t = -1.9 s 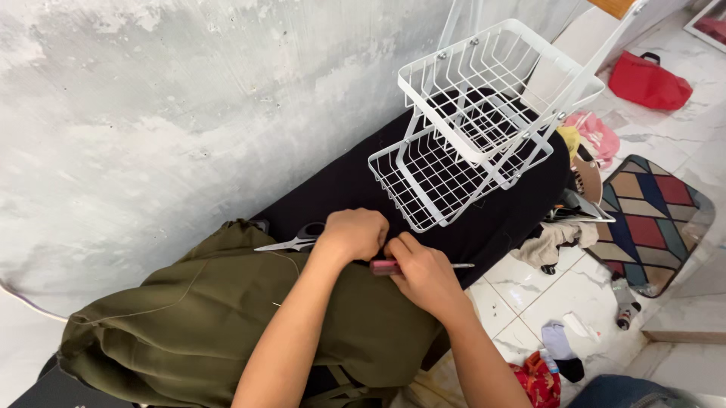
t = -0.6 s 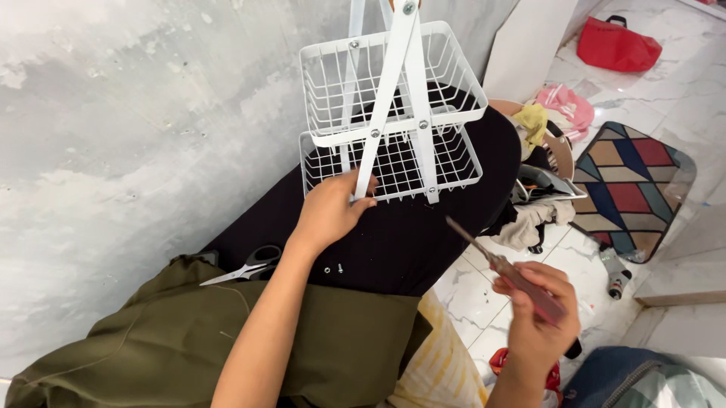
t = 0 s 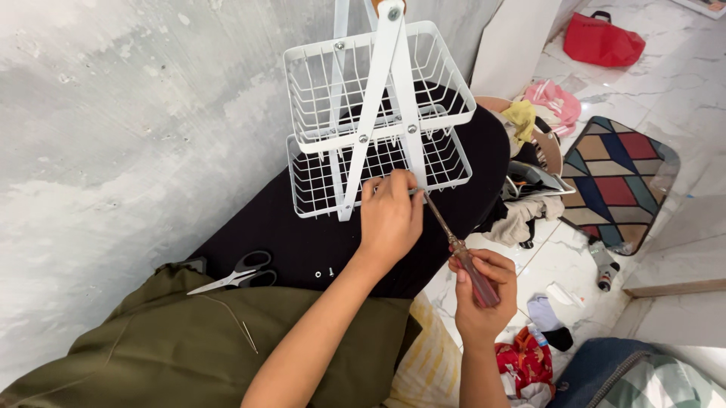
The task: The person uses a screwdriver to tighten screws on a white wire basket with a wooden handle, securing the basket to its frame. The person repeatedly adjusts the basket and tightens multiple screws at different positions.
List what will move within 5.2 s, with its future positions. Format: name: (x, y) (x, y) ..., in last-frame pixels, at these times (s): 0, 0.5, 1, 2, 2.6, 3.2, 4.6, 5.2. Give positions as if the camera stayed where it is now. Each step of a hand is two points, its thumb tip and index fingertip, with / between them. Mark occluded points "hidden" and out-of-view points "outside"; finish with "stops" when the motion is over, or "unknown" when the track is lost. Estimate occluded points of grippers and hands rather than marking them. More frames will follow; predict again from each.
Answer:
white two-tier wire basket with wooden handle: (380, 122) (383, 124) (381, 126) (380, 124) (382, 124) (385, 141) stops
screwdriver with reddish-pink handle: (459, 250) (452, 250) (452, 252) (450, 250) (459, 247) (477, 252) (476, 248) (476, 244)
left hand: (420, 193)/(414, 183) (419, 191)/(416, 190) (416, 190)/(415, 190) (416, 189)/(415, 190) (419, 190)/(417, 192) (427, 196)/(426, 200) stops
right hand: (462, 269)/(476, 262) (453, 270)/(468, 264) (453, 269)/(468, 264) (451, 278)/(462, 258) (463, 276)/(473, 262) (484, 268)/(507, 250) (485, 272)/(494, 267) (488, 272)/(492, 269)

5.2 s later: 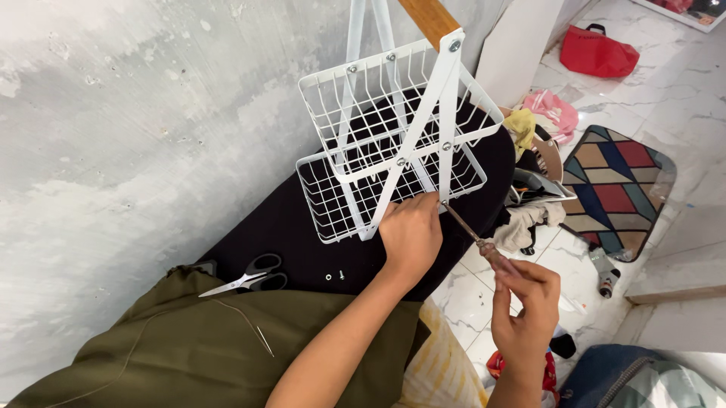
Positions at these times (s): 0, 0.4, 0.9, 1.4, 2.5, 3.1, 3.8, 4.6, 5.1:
screwdriver with reddish-pink handle: (489, 252) (491, 255) (464, 277) (503, 277) (487, 258) stops
right hand: (501, 280)/(505, 276) (506, 272)/(514, 263) (481, 267)/(492, 259) (553, 261)/(518, 260) (496, 278)/(507, 272) (501, 273)/(512, 259) (506, 271)/(512, 266) (493, 281)/(510, 264) (491, 281)/(497, 275)

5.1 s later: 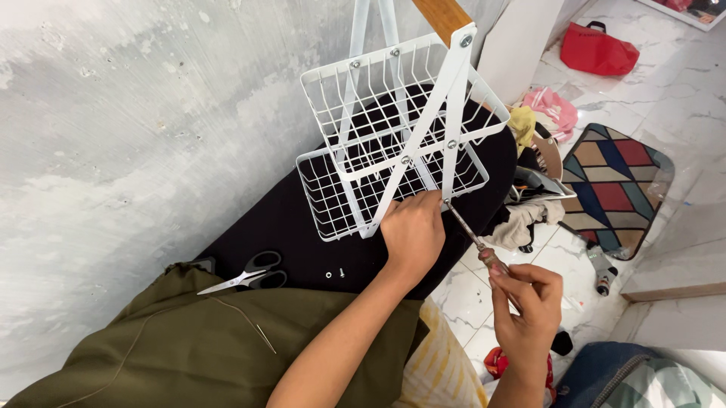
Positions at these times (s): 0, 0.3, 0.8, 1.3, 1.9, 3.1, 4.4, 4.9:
screwdriver with reddish-pink handle: (489, 257) (513, 275) (506, 254) (487, 257) (493, 253) (494, 251) (487, 259) (559, 264)
right hand: (492, 280)/(498, 273) (519, 283)/(544, 283) (521, 270)/(541, 269) (487, 278)/(505, 276) (503, 273)/(517, 263) (503, 271)/(513, 264) (506, 215)/(500, 214) (610, 279)/(604, 271)

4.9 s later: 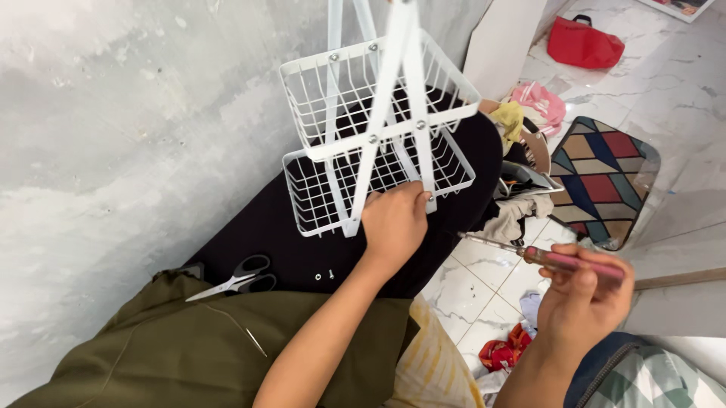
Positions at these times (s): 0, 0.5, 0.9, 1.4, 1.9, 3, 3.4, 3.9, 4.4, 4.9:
white two-tier wire basket with wooden handle: (380, 134) (378, 120) (379, 118) (380, 119) (381, 122) (377, 124) (382, 141) stops
screwdriver with reddish-pink handle: (540, 256) (489, 228) (485, 230) (468, 236) (489, 232) (505, 247) (446, 202) (440, 200) (438, 202) (447, 202)
left hand: (427, 193)/(422, 200) (426, 179)/(422, 185) (426, 177)/(422, 186) (428, 177)/(422, 189) (428, 179)/(423, 192) (428, 180)/(424, 185) (426, 188)/(425, 191) (426, 190)/(426, 190) (425, 191)/(426, 186) (420, 192)/(426, 187)
right hand: (588, 270)/(583, 261) (512, 257)/(534, 241) (504, 258)/(531, 246) (468, 261)/(496, 254) (494, 248)/(534, 243) (524, 247)/(564, 244) (431, 194)/(440, 190) (426, 189)/(438, 190) (426, 193)/(436, 191) (429, 198)/(438, 193)

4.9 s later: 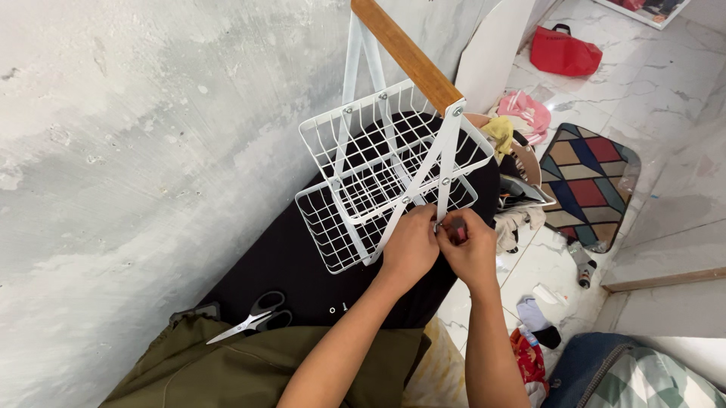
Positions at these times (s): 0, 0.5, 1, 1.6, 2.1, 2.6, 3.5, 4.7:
left hand: (431, 224)/(436, 218) (431, 224)/(436, 213) (434, 220)/(433, 219) (432, 223)/(433, 223) (401, 289)/(406, 278) (362, 319)/(355, 305) (437, 217)/(421, 189) (437, 216)/(424, 184)

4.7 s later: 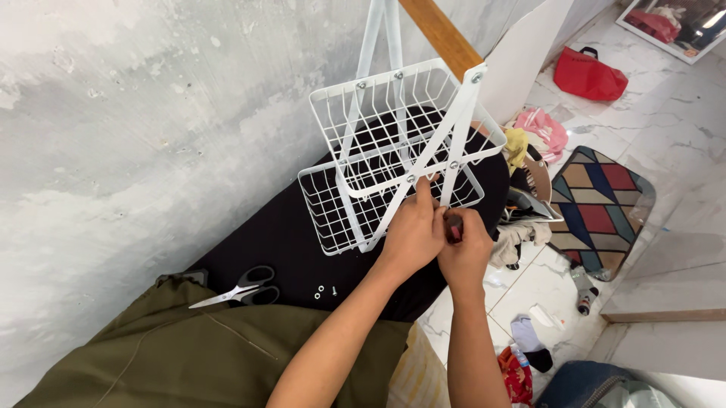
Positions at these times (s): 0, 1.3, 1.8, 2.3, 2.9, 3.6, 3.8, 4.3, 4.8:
white two-tier wire basket with wooden handle: (402, 159) (413, 149) (413, 149) (404, 154) (445, 150) (416, 144) (408, 143) (418, 147) (418, 147)
screwdriver with reddish-pink handle: (454, 228) hidden (410, 264) (401, 234) (528, 232) (510, 322) (520, 328) (489, 278) (485, 276)
left hand: (440, 211)/(430, 177) (314, 232)/(299, 205) (303, 182)/(277, 154) (317, 189)/(308, 163) (356, 213)/(355, 185) (411, 234)/(401, 216) (437, 226)/(426, 212) (441, 219)/(444, 216) (442, 215)/(443, 214)
right hand: (441, 217)/(450, 214) (372, 297)/(371, 291) (387, 253)/(397, 238) (380, 225)/(397, 207) (506, 226)/(523, 198) (506, 295)/(498, 294) (537, 307)/(528, 301) (510, 306)/(511, 288) (501, 300)/(506, 284)

